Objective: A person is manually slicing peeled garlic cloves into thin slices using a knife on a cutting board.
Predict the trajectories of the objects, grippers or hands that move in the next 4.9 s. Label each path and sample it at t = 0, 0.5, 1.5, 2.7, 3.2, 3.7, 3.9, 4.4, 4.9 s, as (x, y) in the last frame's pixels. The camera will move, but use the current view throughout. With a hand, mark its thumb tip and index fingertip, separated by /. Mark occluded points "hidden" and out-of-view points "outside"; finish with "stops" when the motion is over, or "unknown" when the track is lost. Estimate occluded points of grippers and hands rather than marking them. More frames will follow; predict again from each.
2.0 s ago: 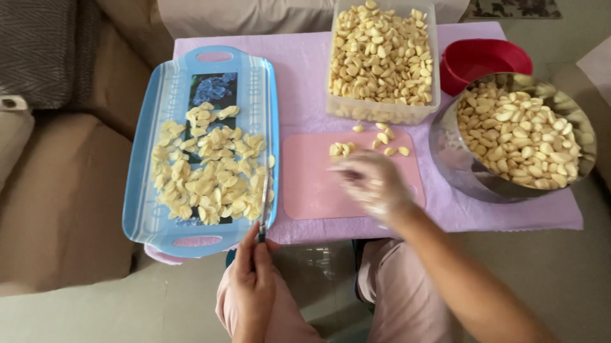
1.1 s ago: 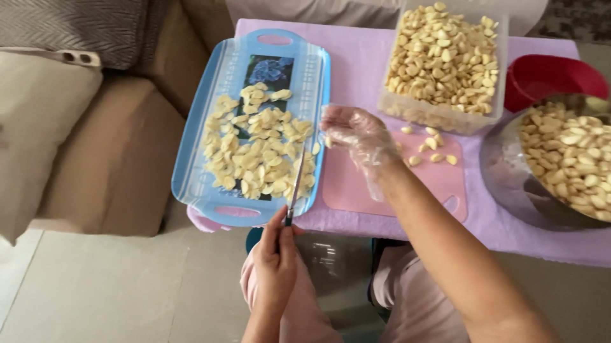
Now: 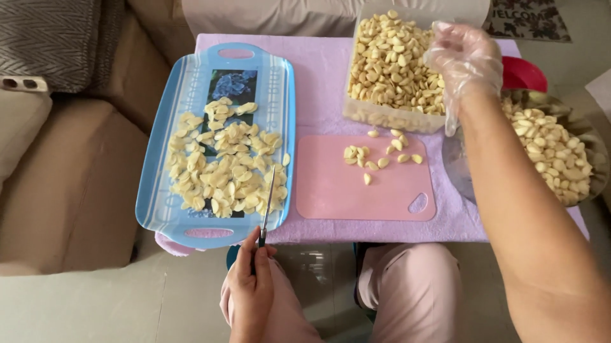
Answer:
small knife with dark handle: (265, 217) (277, 220) (344, 196) (348, 228) (350, 223) (347, 229) (349, 224) (347, 223) (351, 215)
peeled garlic clove: (384, 162) (387, 161) (381, 197) (360, 203) stops
left hand: (261, 254)/(258, 230) (270, 249)/(269, 227) (330, 211)/(335, 200) (329, 273)/(337, 236) (333, 270)/(342, 231) (328, 274)/(336, 237) (330, 266)/(338, 232) (336, 261)/(336, 237) (342, 255)/(341, 226)
right hand: (432, 53)/(444, 26) (392, 162)/(383, 156) (387, 208)/(384, 193) (367, 213)/(369, 202) (367, 213)/(370, 202) (367, 212)/(371, 205) (366, 212)/(371, 205) stops

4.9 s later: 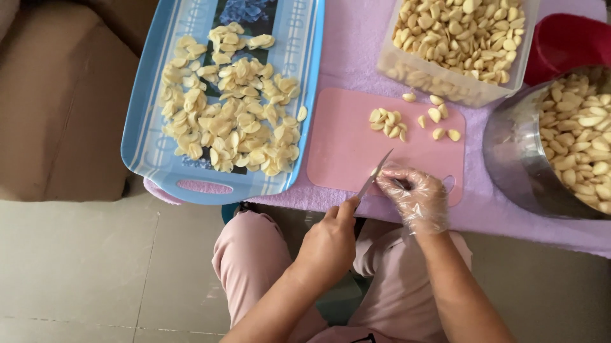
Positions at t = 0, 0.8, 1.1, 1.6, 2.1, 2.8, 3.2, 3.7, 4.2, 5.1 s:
small knife with dark handle: (365, 189) (358, 198) (360, 197) (366, 185) (351, 197) (351, 203) stops
left hand: (348, 230)/(351, 199) (336, 247)/(343, 210) (339, 245)/(345, 208) (350, 231)/(354, 195) (336, 235)/(339, 210) (333, 240)/(336, 216) (336, 240)/(339, 214) (332, 252)/(336, 217) (329, 255)/(338, 217) (329, 254)/(342, 212)

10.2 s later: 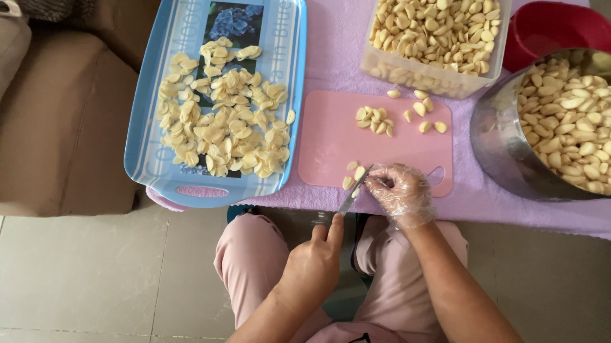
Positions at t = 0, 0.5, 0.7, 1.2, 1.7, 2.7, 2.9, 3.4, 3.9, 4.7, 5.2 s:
small knife with dark handle: (347, 202) (350, 199) (351, 198) (349, 198) (349, 198) (343, 196) (343, 194) (340, 186) (340, 182) (329, 188) (264, 188)
peeled garlic clove: (360, 173) (359, 173) (360, 173) (361, 173) (360, 172) (358, 171) (359, 170) (363, 166) (378, 158) (404, 145) (404, 145)
thin garlic slices: (347, 181) (347, 181) (347, 181) (347, 181) (347, 181) (350, 173) (351, 172) (346, 166) (348, 160) (345, 172) (290, 151)
left hand: (326, 252)/(333, 214) (329, 249)/(337, 212) (330, 246)/(338, 210) (331, 248)/(337, 210) (329, 250)/(336, 211) (330, 233)/(332, 210) (333, 235)/(332, 208) (329, 225)/(326, 196) (325, 223)/(326, 192) (307, 219)/(316, 194) (239, 222)/(250, 196)
right hand: (370, 184)/(372, 176) (370, 184)/(373, 176) (370, 183)/(373, 176) (369, 183)/(372, 174) (367, 183)/(371, 174) (366, 182)/(371, 171) (363, 186)/(368, 165) (371, 173)/(379, 172) (387, 157)/(391, 153) (344, 181)/(340, 172) (296, 150)/(293, 159)

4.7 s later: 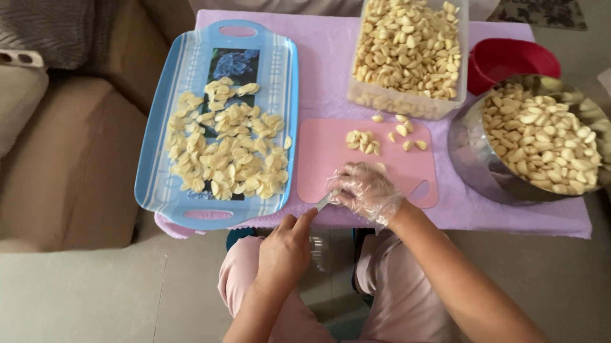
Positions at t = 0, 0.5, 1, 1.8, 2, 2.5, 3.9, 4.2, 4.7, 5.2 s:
small knife with dark handle: (322, 204) (263, 206) (228, 222) (258, 213) (268, 215) (320, 208) (335, 213) stops
peeled garlic clove: (377, 118) (377, 118) (377, 118) (368, 150) (366, 159) (359, 183) (356, 188) (356, 186) stops
thin garlic slices: (336, 191) (285, 173) (281, 173) (282, 161) stops
left hand: (303, 234)/(311, 210) (241, 239)/(251, 214) (211, 264)/(213, 242) (242, 256)/(243, 234) (249, 255)/(253, 232) (305, 244)/(308, 219) (326, 248)/(327, 227) (330, 247)/(327, 223) (329, 248)/(324, 225) (328, 253)/(324, 226)
right hand: (336, 198)/(331, 190) (290, 171)/(288, 179) (292, 175)/(283, 157) (408, 129)/(385, 111) (392, 133)/(383, 127) (367, 183)/(365, 171) (359, 196)/(361, 187) (360, 192)/(363, 185) stops

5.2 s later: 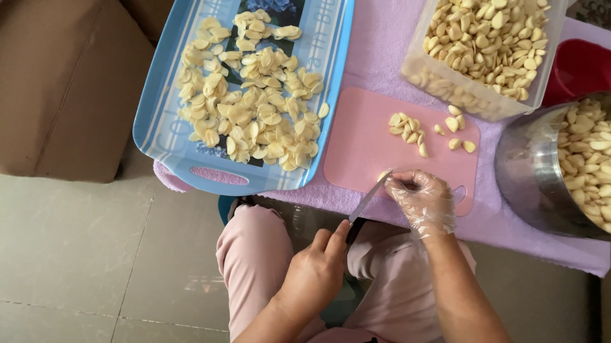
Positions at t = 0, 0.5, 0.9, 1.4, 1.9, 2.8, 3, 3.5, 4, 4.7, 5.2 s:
left hand: (340, 250)/(342, 221) (341, 252)/(345, 222) (348, 246)/(349, 221) (343, 253)/(346, 225) (343, 253)/(345, 226) (349, 243)/(351, 218) stops

